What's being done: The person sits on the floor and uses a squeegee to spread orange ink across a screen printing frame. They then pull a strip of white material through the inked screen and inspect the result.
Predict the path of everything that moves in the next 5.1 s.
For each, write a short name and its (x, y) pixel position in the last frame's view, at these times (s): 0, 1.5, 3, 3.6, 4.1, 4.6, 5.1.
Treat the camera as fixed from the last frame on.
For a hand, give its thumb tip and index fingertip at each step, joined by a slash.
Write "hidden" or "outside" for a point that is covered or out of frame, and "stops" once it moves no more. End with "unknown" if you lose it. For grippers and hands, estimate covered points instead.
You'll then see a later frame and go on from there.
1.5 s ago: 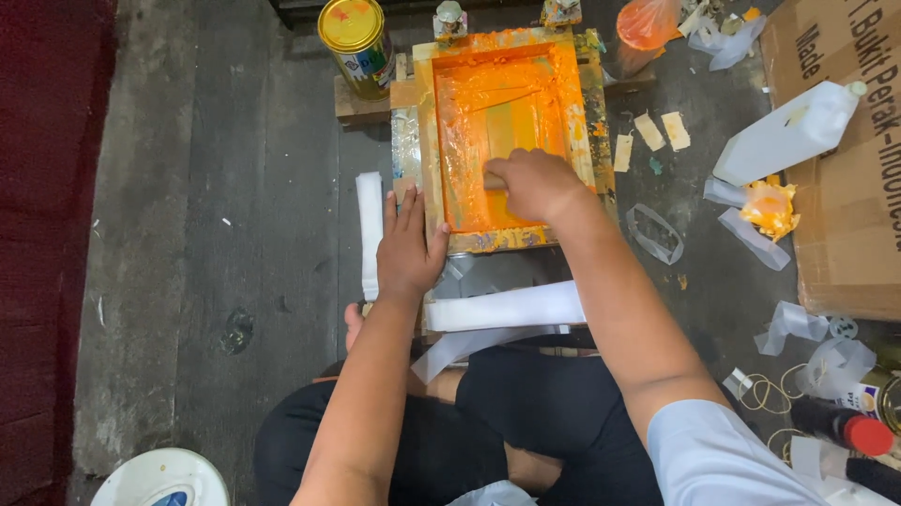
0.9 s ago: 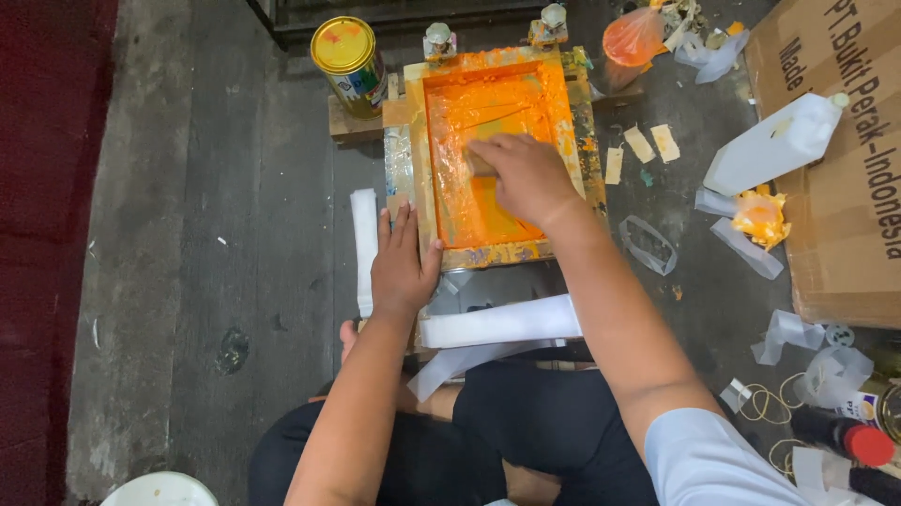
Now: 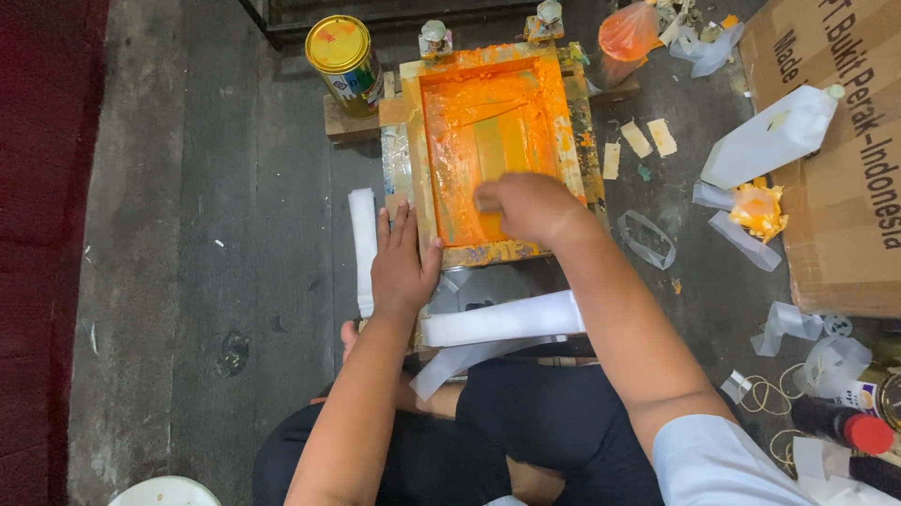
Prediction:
small wooden squeegee: (498, 201) (494, 230) (486, 224) (485, 183) (486, 193) (486, 225) (487, 183)
right hand: (513, 213)/(478, 193) (516, 238)/(488, 230) (502, 233)/(484, 228) (491, 192)/(470, 165) (493, 205)/(472, 180) (495, 239)/(477, 225) (492, 193)/(471, 168)

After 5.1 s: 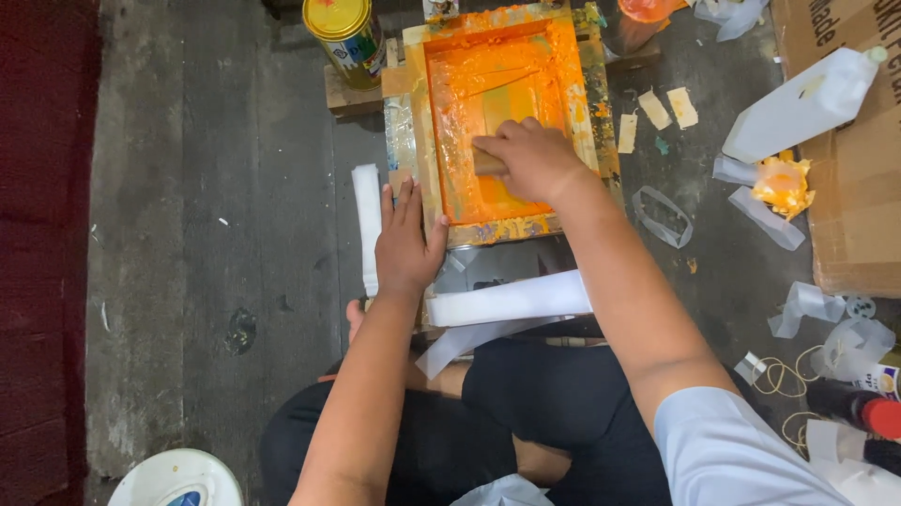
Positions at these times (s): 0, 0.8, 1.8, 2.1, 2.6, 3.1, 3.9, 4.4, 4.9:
small wooden squeegee: (496, 160) (493, 208) (491, 156) (491, 155) (490, 209) (486, 175) (491, 176) (492, 207) (484, 164)
right hand: (501, 171)/(479, 144) (501, 221)/(481, 214) (494, 170)/(467, 137) (489, 170)/(466, 138) (494, 225)/(473, 215) (488, 187)/(465, 175) (491, 185)/(465, 166) (494, 224)/(471, 210) (488, 173)/(459, 152)

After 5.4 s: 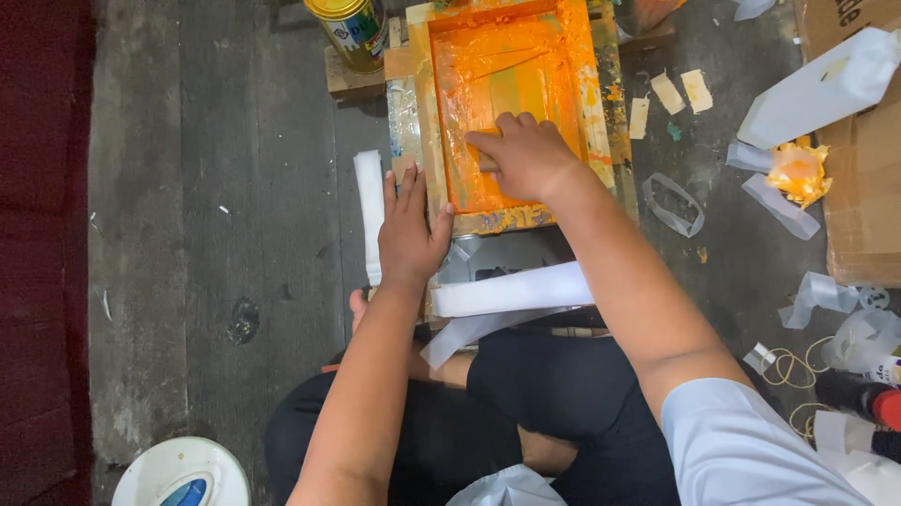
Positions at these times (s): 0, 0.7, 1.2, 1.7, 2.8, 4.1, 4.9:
small wooden squeegee: (496, 157) (495, 196) (496, 173) (497, 161) (498, 188) (494, 197) (493, 163)
right hand: (496, 171)/(469, 136) (497, 210)/(501, 210) (501, 183)/(482, 169) (503, 172)/(469, 126) (505, 199)/(498, 194) (495, 210)/(496, 207) (495, 176)/(477, 143)

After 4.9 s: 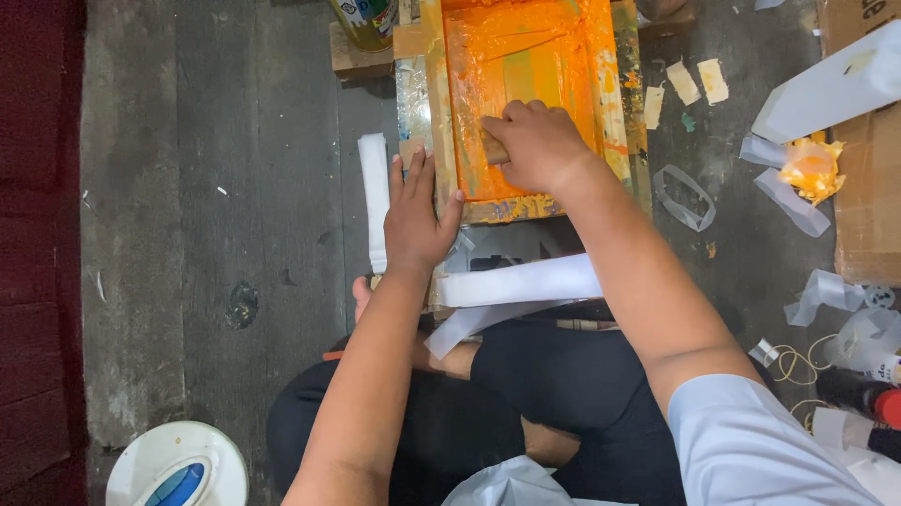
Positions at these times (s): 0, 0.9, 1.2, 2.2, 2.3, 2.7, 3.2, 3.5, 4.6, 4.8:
small wooden squeegee: (504, 148) (499, 180) (499, 167) (500, 162) (501, 168) (500, 187) stops
right hand: (506, 161)/(488, 126) (497, 193)/(505, 186) (495, 182)/(501, 175) (503, 175)/(491, 149) (503, 178)/(491, 160) (498, 200)/(505, 197) (497, 200)/(509, 198) (494, 200)/(509, 197) (501, 203)/(500, 192) (505, 200)/(496, 187)

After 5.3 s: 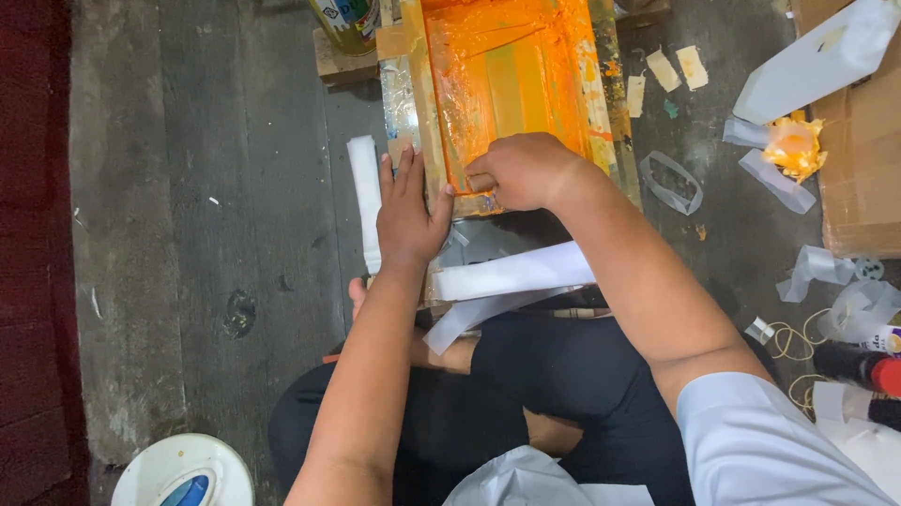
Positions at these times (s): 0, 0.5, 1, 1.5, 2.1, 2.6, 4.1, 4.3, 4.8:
small wooden squeegee: (490, 180) (493, 175) (548, 184) (583, 154) (587, 154) (594, 150) (585, 156) (587, 157) (609, 141)
left hand: (451, 187)/(420, 154) (452, 187)/(421, 154) (453, 184)/(421, 153) (450, 181)/(419, 151) (454, 181)/(423, 152) (459, 185)/(424, 156) (450, 215)/(428, 200) stops
right hand: (501, 190)/(478, 173) (503, 183)/(479, 166) (571, 192)/(532, 165) (595, 167)/(571, 138) (571, 196)/(559, 139) (572, 196)/(559, 144) (565, 195)/(583, 132) (564, 200)/(576, 137) (566, 186)/(580, 150)

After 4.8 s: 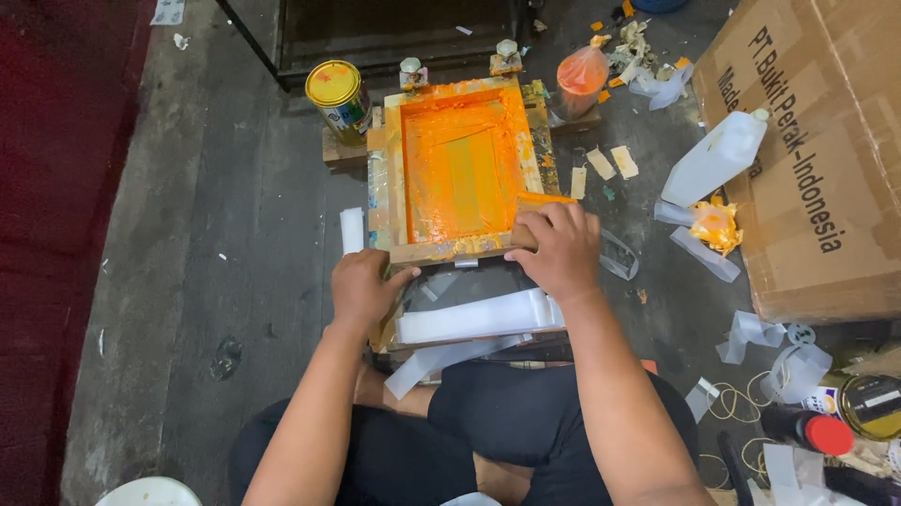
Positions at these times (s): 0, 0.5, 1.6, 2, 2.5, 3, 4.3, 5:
small wooden squeegee: (542, 218) (545, 190) (549, 182) (550, 183) (550, 184) (551, 185) (549, 186) (546, 197)
left hand: (414, 273)/(391, 265) (416, 270)/(397, 258) (478, 313)/(468, 278) (473, 304)/(466, 286) (464, 308)/(460, 294) (473, 315)/(472, 297) (449, 292)/(455, 294) (432, 287)/(434, 286)
right hand: (510, 254)/(518, 225) (506, 228)/(517, 201) (505, 222)/(517, 192) (505, 222)/(519, 193) (505, 224)/(518, 195) (506, 224)/(520, 195) (506, 228)/(520, 198) (506, 237)/(514, 207)

